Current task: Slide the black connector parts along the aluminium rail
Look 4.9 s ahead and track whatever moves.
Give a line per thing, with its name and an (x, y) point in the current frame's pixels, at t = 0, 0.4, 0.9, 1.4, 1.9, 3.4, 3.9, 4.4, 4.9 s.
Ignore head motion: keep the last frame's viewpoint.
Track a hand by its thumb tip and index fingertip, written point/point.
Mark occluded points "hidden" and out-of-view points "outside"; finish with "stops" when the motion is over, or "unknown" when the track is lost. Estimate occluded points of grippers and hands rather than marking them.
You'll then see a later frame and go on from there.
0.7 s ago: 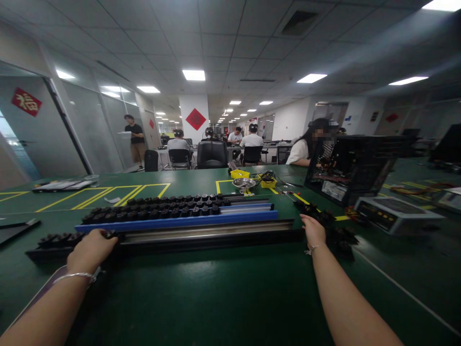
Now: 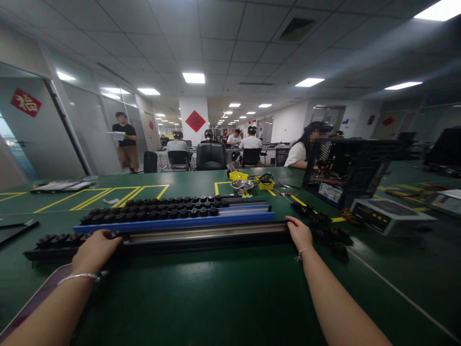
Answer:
black plastic connector part: (112, 235) (120, 236) (124, 237) (125, 236) (127, 235) (134, 235) (134, 234) (135, 235) (142, 235)
left hand: (123, 234)/(112, 235) (132, 234)/(112, 239) (132, 234)/(118, 236) (134, 234)/(119, 236) (136, 234)/(121, 234) (143, 233)/(128, 232) (144, 234)/(129, 234) (144, 233)/(130, 234) (149, 232)/(136, 235)

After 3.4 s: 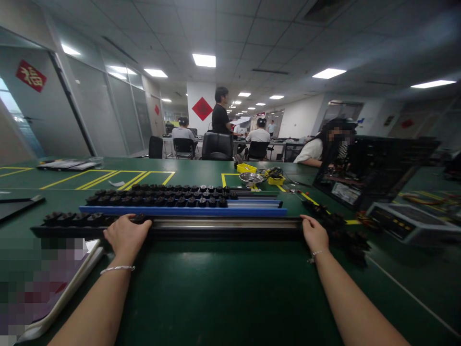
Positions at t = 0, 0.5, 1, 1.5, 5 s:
black plastic connector part: (140, 220) (140, 219) (140, 221) (147, 221) (164, 217)
left hand: (148, 219)/(134, 217) (149, 219)/(135, 218) (150, 219)/(135, 219) (155, 218)/(141, 220) (167, 225)/(167, 220)

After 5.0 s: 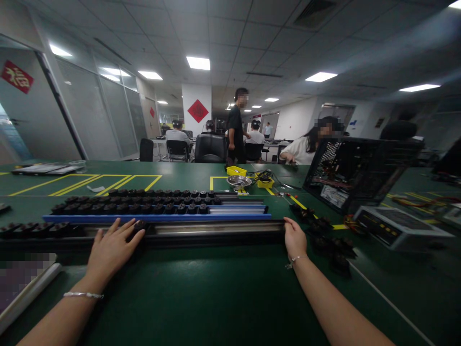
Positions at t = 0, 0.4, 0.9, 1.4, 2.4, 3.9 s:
black plastic connector part: (139, 226) (143, 226) (147, 226) (151, 227) (155, 227) (163, 226)
left hand: (140, 234)/(143, 228) (142, 236)/(141, 224) (147, 236)/(145, 223) (150, 237)/(148, 225) (155, 237)/(151, 222) (162, 238)/(159, 223)

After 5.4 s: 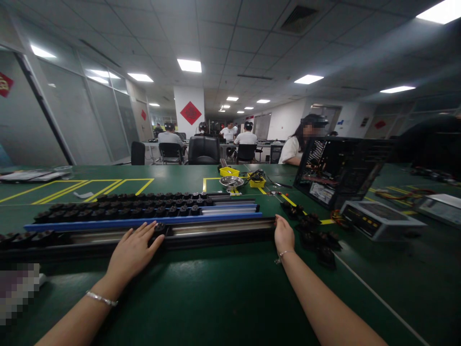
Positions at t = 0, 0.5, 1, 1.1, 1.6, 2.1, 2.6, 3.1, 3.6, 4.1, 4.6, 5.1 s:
black plastic connector part: hidden (161, 229) (165, 228) (166, 229) (167, 229) (170, 228) (171, 229) (171, 230) (176, 228) (177, 229) (178, 229) (181, 229)

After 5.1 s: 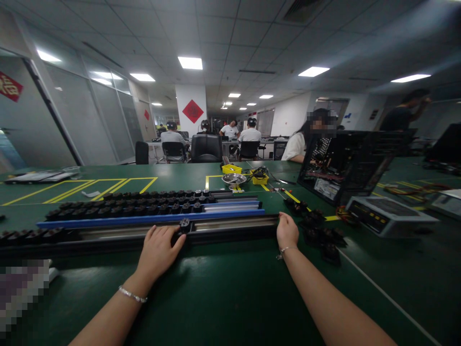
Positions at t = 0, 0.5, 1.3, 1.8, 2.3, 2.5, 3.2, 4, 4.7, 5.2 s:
black plastic connector part: (184, 226) (188, 225) (192, 225) (194, 226) (196, 226) (197, 225) (200, 225) (204, 225) (206, 225) (209, 224)
left hand: (184, 237)/(180, 229) (185, 238)/(183, 229) (186, 238)/(188, 229) (187, 237)/(189, 228) (189, 237)/(190, 228) (190, 237)/(191, 228) stops
right hand: (284, 217)/(279, 214) (284, 217)/(279, 214) (282, 217)/(278, 213) (282, 217)/(278, 213) (240, 232)/(235, 216) (223, 243)/(214, 225) (216, 243)/(206, 230) (218, 240)/(208, 230) (220, 239)/(211, 230) (221, 238)/(213, 231)

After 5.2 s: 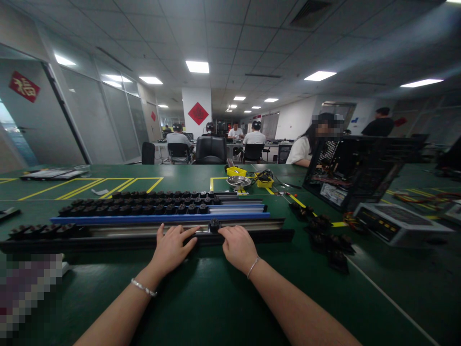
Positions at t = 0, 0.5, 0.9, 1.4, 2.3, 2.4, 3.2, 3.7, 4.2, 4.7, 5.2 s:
black plastic connector part: (214, 226) (215, 226) (217, 226) (219, 226) (223, 225) (223, 225) (227, 224) (229, 224) (230, 224) stops
right hand: (226, 240)/(218, 233) (227, 240)/(219, 234) (227, 240)/(221, 235) (229, 240)/(225, 238) (234, 239)/(229, 237) (234, 239)/(229, 237) (236, 237)/(232, 234) (237, 235)/(233, 233) stops

